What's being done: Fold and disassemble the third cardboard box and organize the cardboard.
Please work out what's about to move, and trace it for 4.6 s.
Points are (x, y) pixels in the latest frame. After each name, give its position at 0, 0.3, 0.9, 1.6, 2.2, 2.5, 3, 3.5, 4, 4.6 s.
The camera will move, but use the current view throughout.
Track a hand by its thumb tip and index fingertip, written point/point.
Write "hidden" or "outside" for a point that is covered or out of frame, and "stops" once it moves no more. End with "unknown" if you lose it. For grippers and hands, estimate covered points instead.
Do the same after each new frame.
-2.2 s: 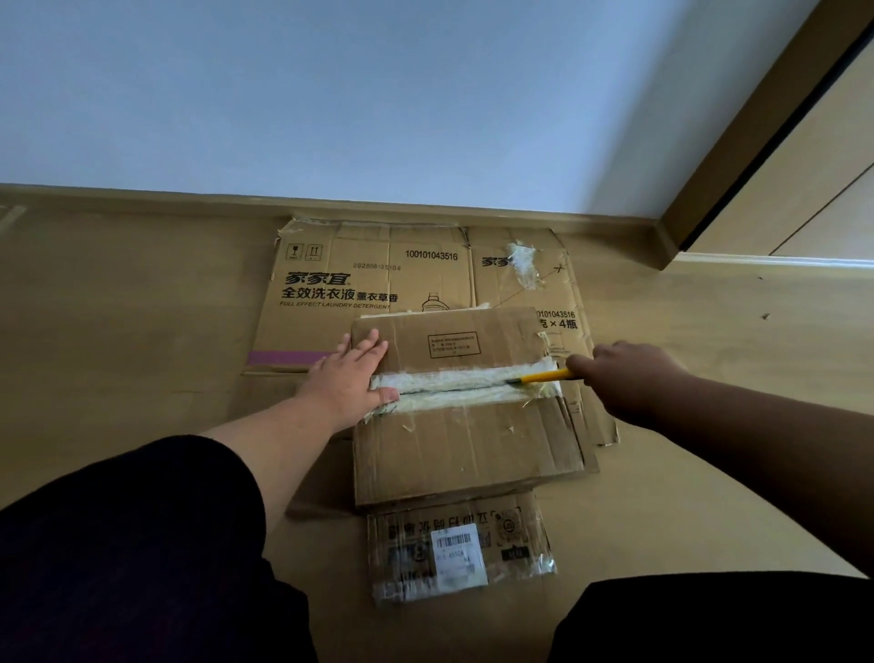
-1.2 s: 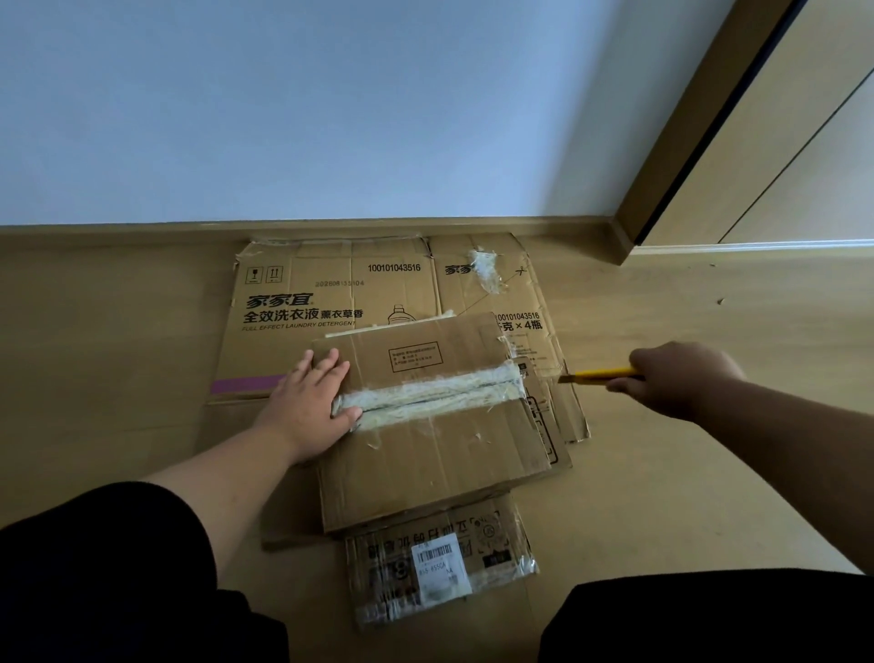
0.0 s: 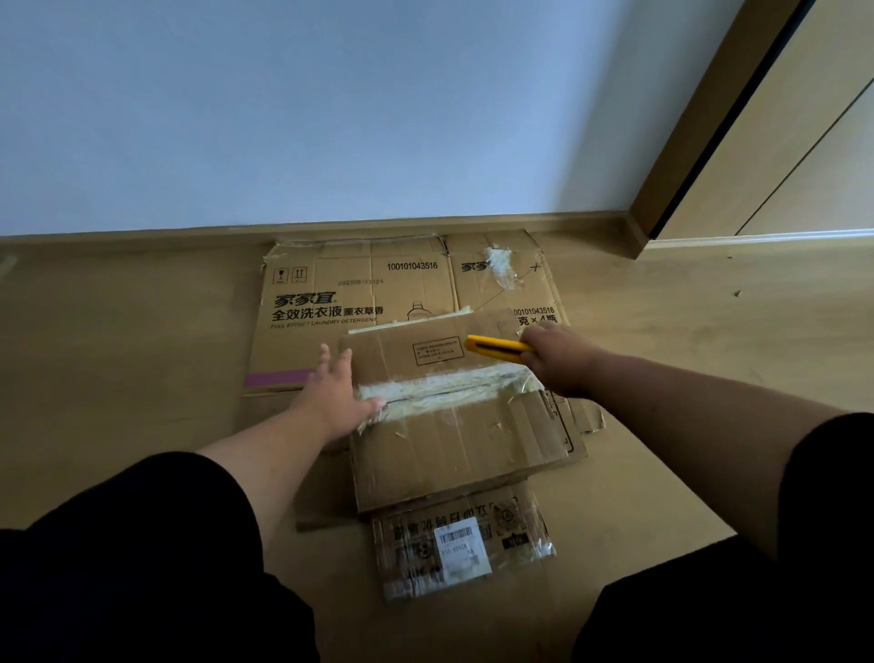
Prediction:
yellow utility knife: (501, 349) (477, 327) (566, 384) (618, 402) (616, 396) stops
SF Express cardboard box: (455, 411) (449, 408) (449, 399) (454, 395) (448, 399) (440, 399) (439, 401) (445, 402) (445, 412) (445, 387)
left hand: (385, 399)/(346, 344) (381, 361)/(347, 308) (443, 360)/(428, 311) (448, 351)/(427, 313) (443, 388)/(445, 329) (422, 390)/(440, 332) (421, 391)/(433, 335) (398, 386)/(403, 339) (376, 356)/(385, 338) (407, 341)/(359, 293)
right hand: (519, 354)/(522, 354) (500, 328)/(494, 325) (569, 397)/(575, 404) (614, 406)/(632, 416) (496, 322)/(493, 322) (458, 387)/(453, 386) (446, 424)/(450, 384) (459, 430)/(462, 393) (478, 444)/(479, 438) (458, 378)/(475, 362)

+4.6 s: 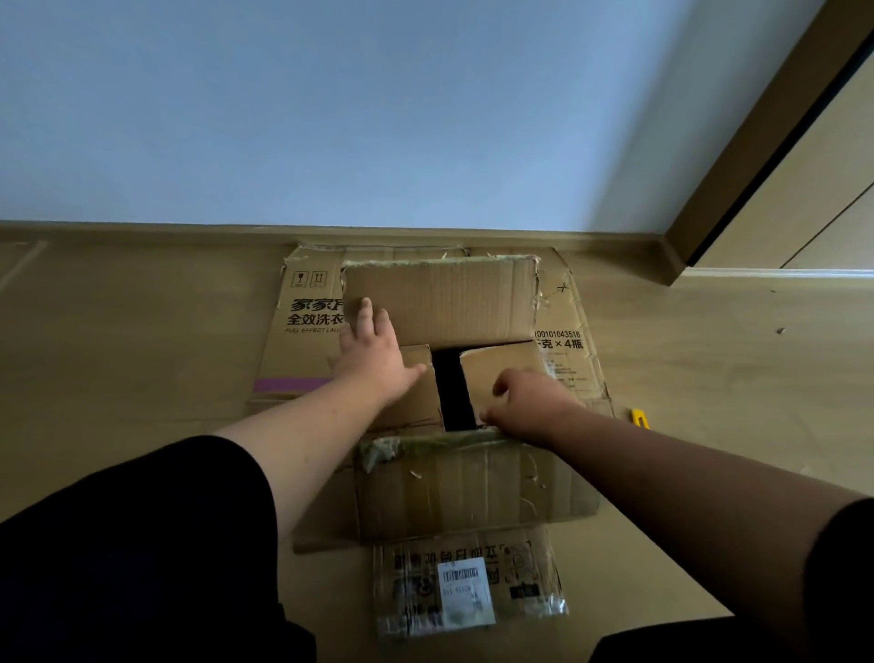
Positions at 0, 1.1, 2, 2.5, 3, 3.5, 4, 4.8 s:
SF Express cardboard box: (462, 417) (477, 424) (472, 436) (461, 456) (492, 439) (447, 340) (435, 250) (426, 287)
left hand: (425, 363)/(378, 308) (466, 379)/(411, 298) (407, 366)/(386, 308) (364, 401)/(367, 425) (336, 334)/(353, 344) (247, 210)/(305, 212) (280, 172)/(318, 168) (313, 227)/(304, 233)
right hand: (478, 410)/(496, 392) (490, 402)/(538, 323) (531, 405)/(533, 367) (552, 420)/(551, 426) (595, 392)/(586, 397) (575, 343)/(513, 309) (497, 290)/(486, 228) (495, 335)/(463, 279)

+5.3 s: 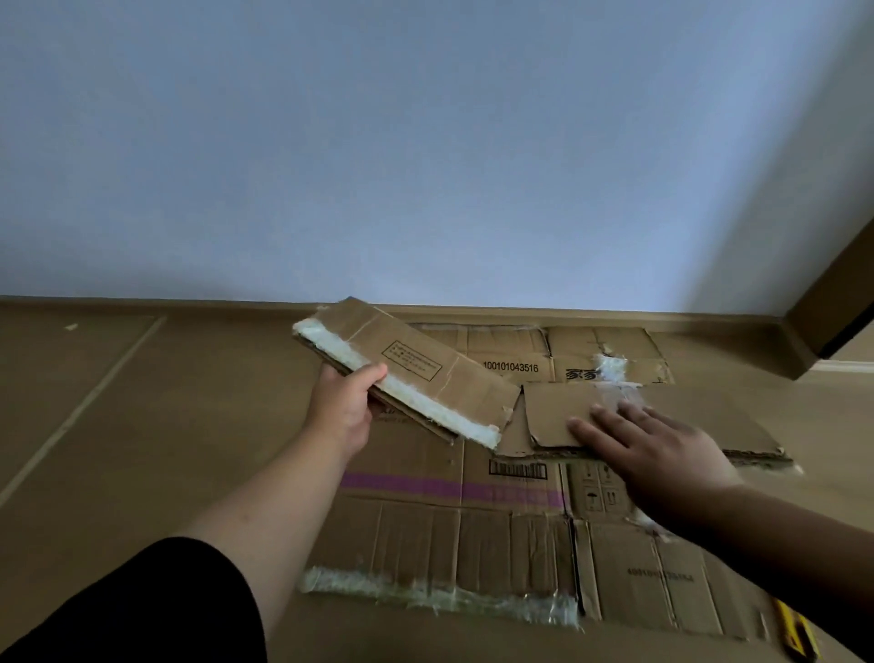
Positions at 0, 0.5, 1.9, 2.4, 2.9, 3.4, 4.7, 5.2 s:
yellow utility knife: (795, 632) (795, 632) (795, 632) (795, 632) (791, 588) (727, 503) (537, 414) (537, 414)
SF Express cardboard box: (516, 403) (529, 311) (528, 455) (535, 451) (532, 452) (528, 454) (526, 449) (506, 427)
left hand: (386, 370)/(371, 355) (408, 328)/(397, 326) (480, 549)/(421, 493) (558, 595)/(517, 512) (544, 609)/(520, 534) (495, 570)/(474, 502) (424, 517)/(395, 462) (415, 507)/(384, 464)
right hand: (666, 507)/(598, 434) (630, 369)/(595, 350) (620, 593)/(615, 525) (783, 637)/(782, 610) (790, 635)/(810, 633) (741, 558)/(765, 545) (610, 564)/(662, 520) (613, 520)/(638, 475)

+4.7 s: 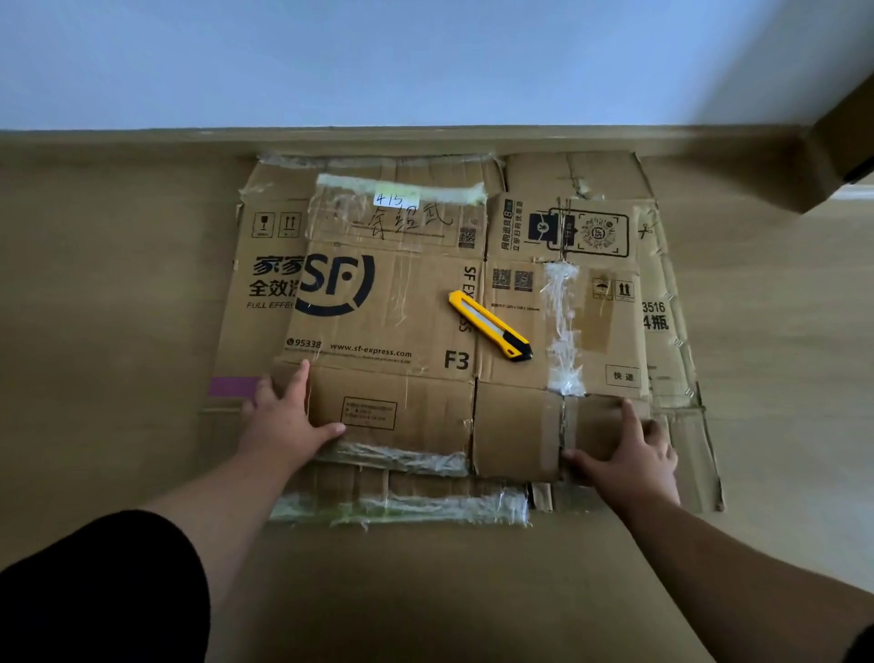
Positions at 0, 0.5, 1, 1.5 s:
SF Express cardboard box: (471, 328) (445, 302) (448, 302) (490, 311)
left hand: (342, 422)/(298, 358) (331, 412)/(283, 362) (295, 411)/(211, 417) (330, 402)/(252, 399)
right hand: (567, 453)/(631, 399) (574, 402)/(608, 347) (611, 387)/(679, 380) (658, 429)/(724, 420)

